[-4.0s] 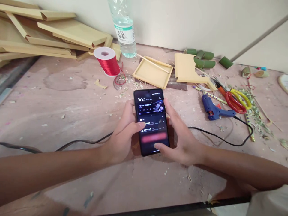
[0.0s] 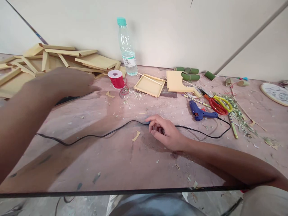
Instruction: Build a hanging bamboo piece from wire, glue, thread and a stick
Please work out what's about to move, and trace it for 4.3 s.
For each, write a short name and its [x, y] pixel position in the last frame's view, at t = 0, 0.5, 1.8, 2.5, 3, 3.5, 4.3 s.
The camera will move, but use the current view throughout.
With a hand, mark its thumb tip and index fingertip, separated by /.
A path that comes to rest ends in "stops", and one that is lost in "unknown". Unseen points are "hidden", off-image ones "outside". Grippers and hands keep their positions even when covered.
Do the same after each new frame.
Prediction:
green bamboo tube: [191, 77] [191, 77] [191, 77] [186, 75] [191, 69] [177, 102] [158, 126]
thin wooden stick: [150, 79] [153, 79] [144, 78] [140, 73] [133, 75] stops
left hand: [104, 87]/[88, 89] [146, 88]/[148, 79] [140, 82]/[140, 75] [142, 91]/[144, 85] [159, 124]/[163, 112] [157, 103]/[157, 95] [163, 134]/[161, 131]
right hand: [153, 132]/[145, 124] [152, 137]/[143, 130] [150, 139]/[142, 137] [180, 76]/[182, 72] [186, 69]/[190, 75] [177, 106]/[174, 99] [209, 102]/[210, 102]

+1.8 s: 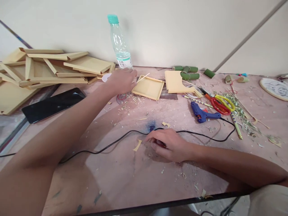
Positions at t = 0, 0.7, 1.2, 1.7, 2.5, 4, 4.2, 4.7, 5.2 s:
green bamboo tube: [190, 76] [185, 73] [192, 68] [179, 105] [159, 133] [150, 132] [154, 141] [157, 146] [156, 136]
blue hot glue gun with black cord: [201, 113] [201, 113] [201, 113] [201, 113] [201, 113] [99, 95] [96, 90] [91, 90] [93, 88]
thin wooden stick: [141, 79] [137, 74] [130, 77] stops
left hand: [137, 84]/[137, 77] [140, 93]/[142, 87] [161, 129]/[165, 115] [157, 106]/[157, 97] [167, 142]/[164, 138] [159, 138]/[152, 132] [162, 150]/[155, 138] [166, 158]/[160, 143] [163, 142]/[160, 138]
right hand: [153, 146]/[144, 145] [179, 75]/[180, 70] [187, 69]/[190, 75] [179, 110]/[176, 102] [212, 102]/[212, 102] [107, 103]/[105, 93] [102, 99]/[104, 91] [99, 99]/[101, 90] [174, 83]/[176, 77]

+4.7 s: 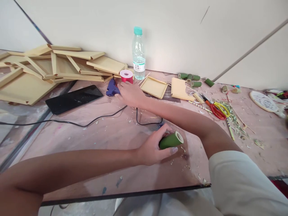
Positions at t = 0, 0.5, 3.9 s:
green bamboo tube: [171, 141] [170, 133] [174, 141]
left hand: [180, 150]/[173, 139] [177, 137]/[172, 135] [185, 150]/[178, 149]
right hand: [115, 97]/[117, 89] [181, 89]/[183, 84] [206, 102]/[210, 97]

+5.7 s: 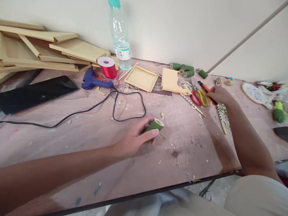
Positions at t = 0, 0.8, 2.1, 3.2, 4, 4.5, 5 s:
green bamboo tube: [154, 127] [147, 124] [154, 127] [152, 130] [145, 119] [148, 121] [147, 120]
orange utility knife: hidden [181, 113] [174, 138] [169, 140] [176, 115] [162, 130] [162, 127]
left hand: [161, 129]/[158, 129] [154, 127]/[151, 127] [165, 140]/[162, 129] [170, 148]/[162, 134] [165, 129]/[151, 123] [167, 136]/[157, 122] [166, 132]/[155, 123]

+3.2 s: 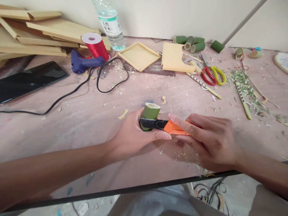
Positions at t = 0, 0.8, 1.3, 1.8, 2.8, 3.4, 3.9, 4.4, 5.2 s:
green bamboo tube: [150, 116] [139, 101] [143, 104] [143, 104] [145, 107] [144, 108] [144, 110] [147, 108] [147, 111]
orange utility knife: [171, 127] [179, 93] [162, 114] [162, 112] [164, 115] [163, 117] [173, 103] [166, 115] [165, 120]
left hand: [173, 136]/[163, 120] [164, 113]/[148, 107] [167, 121]/[155, 105] [167, 117]/[153, 108] [166, 121]/[156, 110] [165, 122]/[152, 115] [160, 119]/[152, 114] [161, 116]/[155, 111] [166, 126]/[156, 115]
right hand: [182, 136]/[170, 117] [185, 103]/[175, 78] [170, 123]/[155, 113] [170, 119]/[153, 107] [172, 123]/[155, 110] [172, 122]/[158, 110] [184, 110]/[166, 91] [176, 120]/[157, 107] [177, 126]/[158, 112]

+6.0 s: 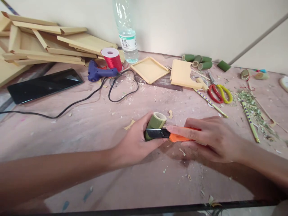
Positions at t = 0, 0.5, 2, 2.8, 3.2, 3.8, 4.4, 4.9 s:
green bamboo tube: [155, 125] [155, 125] [155, 123] [152, 121] [151, 123] [152, 122] stops
orange utility knife: [176, 136] [173, 137] [173, 135] [180, 127] [176, 135] [172, 134] [173, 134] [174, 131]
left hand: [170, 136]/[165, 126] [175, 144]/[165, 131] [176, 141]/[166, 127] [168, 131]/[162, 124] [169, 140]/[164, 125] [175, 140]/[162, 134] [172, 146]/[160, 130] [175, 138]/[164, 134]
right hand: [185, 143]/[167, 126] [182, 144]/[164, 127] [182, 142]/[165, 127] [190, 135]/[172, 116] [185, 142]/[166, 126] [179, 140]/[163, 127] [181, 142]/[164, 124] [178, 138]/[166, 124]

